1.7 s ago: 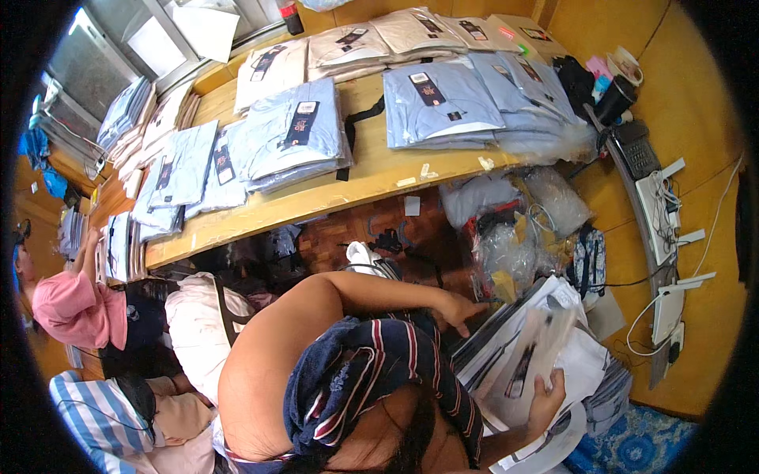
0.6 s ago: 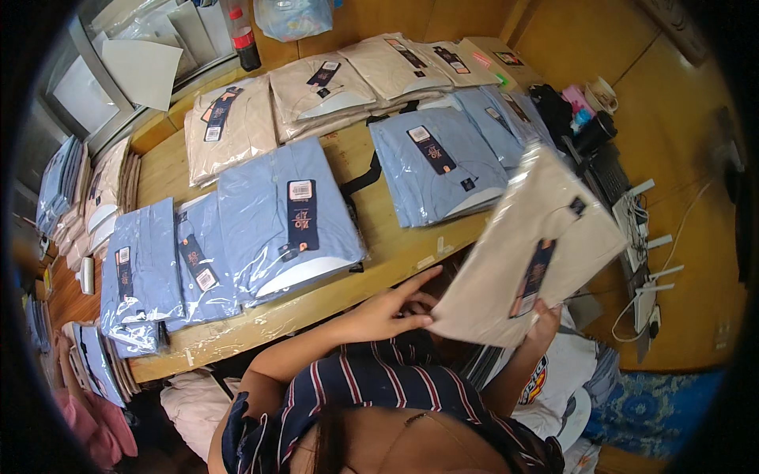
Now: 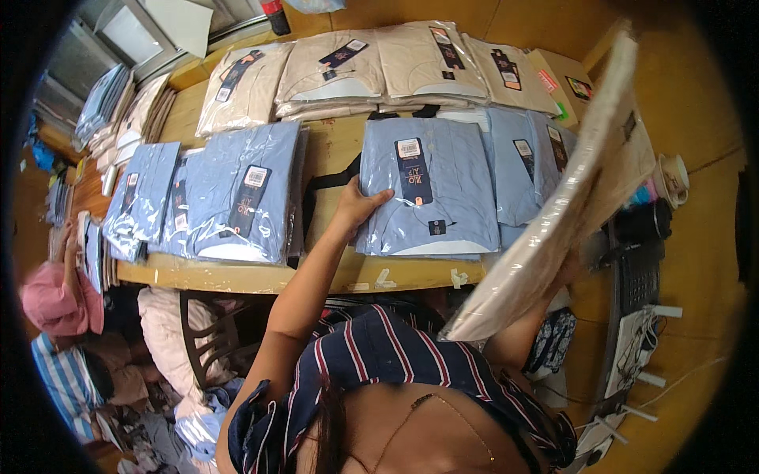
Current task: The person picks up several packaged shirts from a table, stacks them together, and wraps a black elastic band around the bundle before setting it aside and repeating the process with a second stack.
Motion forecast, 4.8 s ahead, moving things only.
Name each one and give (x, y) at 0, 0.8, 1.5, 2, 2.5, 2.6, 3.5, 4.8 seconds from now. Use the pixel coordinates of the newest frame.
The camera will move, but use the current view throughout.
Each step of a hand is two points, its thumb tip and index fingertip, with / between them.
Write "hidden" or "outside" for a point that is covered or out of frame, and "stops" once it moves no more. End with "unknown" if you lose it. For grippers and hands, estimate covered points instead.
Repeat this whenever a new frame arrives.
stack of packaged beige shirts: (563, 207) (370, 204) (364, 230) (370, 205) (361, 196) (359, 201) (356, 199) (341, 192)
packaged beige shirt: (429, 59) (429, 59) (364, 134) (368, 191) hidden hidden hidden hidden
packaged beige shirt: hidden hidden (410, 50) (432, 65) (354, 172) (350, 179) hidden hidden
packaged beige shirt: hidden hidden hidden hidden (414, 58) (414, 58) (347, 165) hidden
packaged beige shirt: hidden hidden hidden hidden hidden hidden (424, 53) (326, 182)
left hand: (390, 192)/(357, 175) (329, 203)/(321, 188) (282, 184)/(318, 180) (321, 202)/(315, 191) (300, 195)/(314, 192) (316, 210)/(312, 197) (252, 199)/(303, 188) (284, 205)/(302, 201)
right hand: (563, 243)/(561, 212) (456, 142)/(466, 132) (377, 162)/(364, 146) (417, 90)/(415, 72) (357, 234)/(346, 222) (371, 143)/(372, 143) (399, 211)/(372, 205) (394, 259)/(361, 236)

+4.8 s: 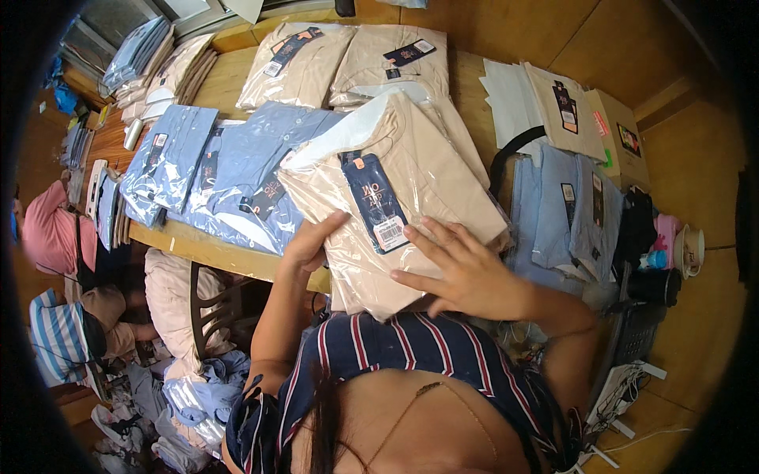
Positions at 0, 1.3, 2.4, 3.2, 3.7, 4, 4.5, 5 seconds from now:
stack of packaged beige shirts: (394, 207) (396, 217) (385, 229) (400, 216) (412, 218) (433, 208) (423, 182) (425, 241)
packaged beige shirt: (389, 204) (380, 228) (380, 236) hidden hidden hidden hidden hidden
packaged beige shirt: hidden (480, 196) (547, 200) (399, 207) hidden hidden hidden hidden
left hand: (331, 207)/(346, 201) (328, 225)/(338, 208) (337, 227)/(341, 208) (331, 201)/(349, 198) (350, 281)/(360, 223) (357, 284)/(354, 230) (352, 240)/(303, 159) (342, 285)/(344, 229)
right hand: (437, 287)/(411, 261) (504, 176)/(500, 173) (598, 202)/(610, 181) (465, 199)/(480, 174) (479, 285)/(501, 228) (501, 299)/(533, 238) (473, 273)/(502, 202) (471, 292)/(485, 232)

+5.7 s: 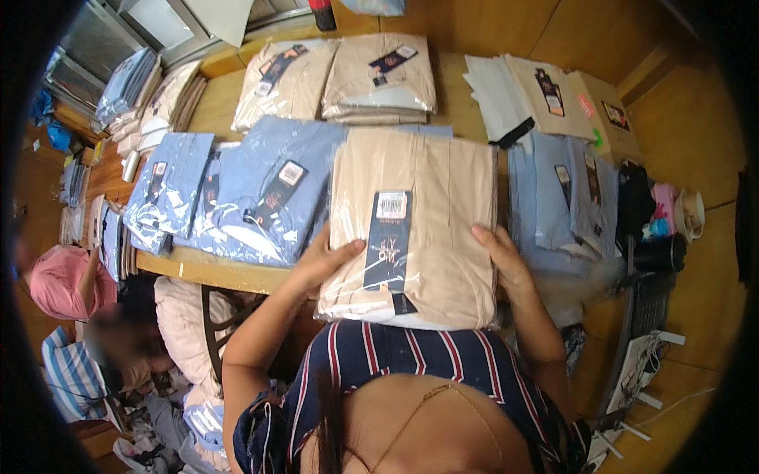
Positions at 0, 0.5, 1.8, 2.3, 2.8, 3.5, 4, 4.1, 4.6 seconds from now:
stack of packaged beige shirts: (412, 228) (410, 219) (421, 219) (421, 219) (421, 219) (425, 214) (409, 214) (408, 213) (396, 223)
black elastic band: (515, 134) (510, 140) (329, 166) (371, 129) (409, 123) (447, 121) (393, 160) (379, 171) (302, 235)
left hand: (364, 239)/(348, 217) (357, 226)/(347, 215) (327, 182)/(341, 195) (344, 141)/(352, 144) (343, 126)/(353, 133) (370, 172)/(382, 160) (355, 193)/(351, 184) (349, 199)/(343, 196) (291, 265)/(280, 257)
right hand: (472, 228)/(462, 225) (492, 161)/(499, 167) (374, 102)/(371, 100) (458, 129)/(455, 128) (460, 130)/(461, 134) (472, 126)/(464, 126) (493, 194)/(483, 199) (497, 203)/(487, 208) (468, 230)/(469, 217)

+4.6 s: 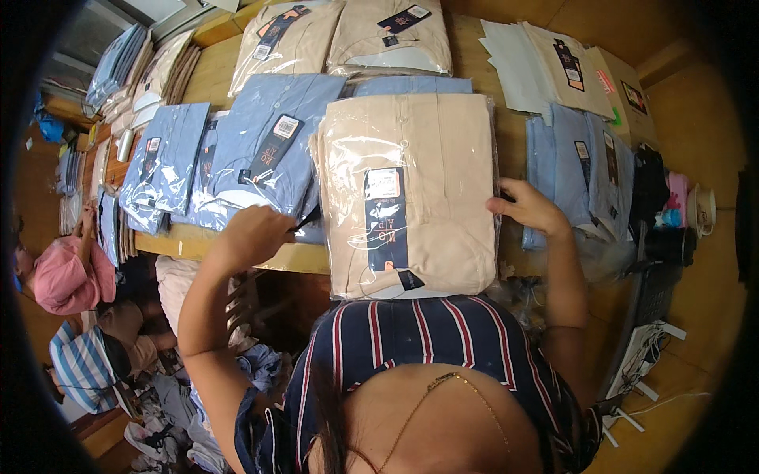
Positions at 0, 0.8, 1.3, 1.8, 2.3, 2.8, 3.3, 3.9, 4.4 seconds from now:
stack of packaged beige shirts: (409, 196) (425, 185) (425, 185) (425, 185) (425, 185) (425, 185) (433, 196) (407, 194) (407, 185)
black elastic band: (308, 218) (327, 275) (383, 192) (372, 189) (372, 193) (457, 198) (453, 185) (399, 199) (401, 164)
left hand: (295, 243)/(283, 234) (330, 298)/(323, 300) (484, 215)/(491, 205) (482, 201)/(478, 201) (468, 219)/(477, 212) (432, 214)/(437, 204) (370, 153)/(390, 171) (334, 260)/(356, 250) (409, 189)/(399, 178)
right hand: (485, 204)/(485, 190) (489, 199)/(487, 197) (501, 209)/(504, 204) (516, 200)/(516, 197) (497, 207)/(491, 194) (509, 198)/(506, 195) (513, 155)/(505, 184) (433, 204)/(459, 200) (440, 191)/(444, 191)

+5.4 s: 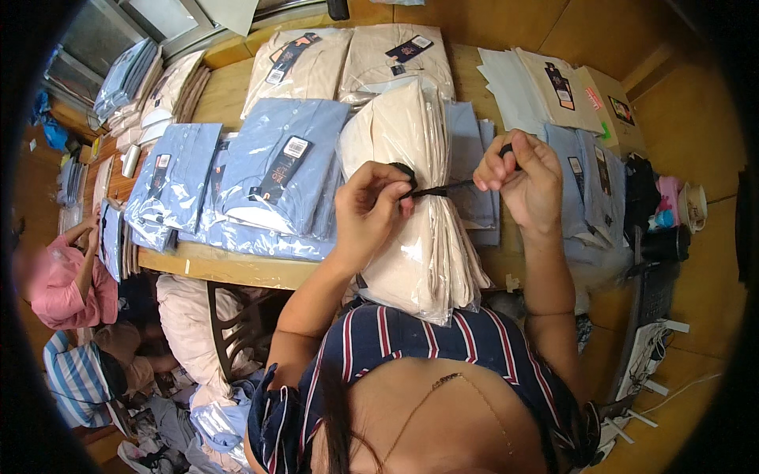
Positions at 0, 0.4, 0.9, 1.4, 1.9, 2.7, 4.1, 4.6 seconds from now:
stack of packaged beige shirts: (409, 199) (410, 206) (413, 207) (413, 207) (413, 207) (418, 214) (425, 316) (453, 287)
black elastic band: (432, 191) (390, 203) (420, 193) (454, 239) (462, 222) (443, 201) hidden hidden
left hand: (408, 186)/(406, 185) (413, 208)/(419, 200) (434, 208)/(429, 201) (446, 224)/(449, 219) (443, 222)/(449, 216) (365, 190)/(338, 177) (389, 332)/(376, 308) (425, 298)/(393, 237)
right hand: (517, 130)/(509, 164) (418, 218)/(395, 197) (482, 238)/(485, 236) (472, 193)/(455, 175) (468, 197)/(462, 183) (466, 215)/(457, 207) (455, 317)/(437, 270) (500, 293)/(498, 243)

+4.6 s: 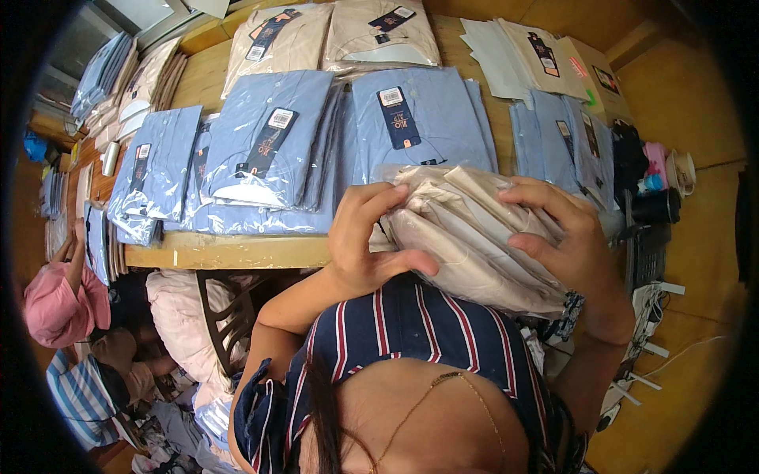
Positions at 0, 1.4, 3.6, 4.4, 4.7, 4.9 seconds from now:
stack of packaged beige shirts: (468, 237) (480, 220) outside (366, 470) outside outside
left hand: (435, 256)/(399, 191) (401, 206)/(365, 144) (367, 432)/(357, 412) (379, 458)/(378, 457) (353, 389)/(346, 390) (351, 353)/(335, 345)
right hand: (512, 244)/(507, 191) (516, 271)/(514, 184) (345, 370)/(310, 349) (373, 314)/(364, 311) (456, 241)/(454, 231) (446, 274)/(438, 265)

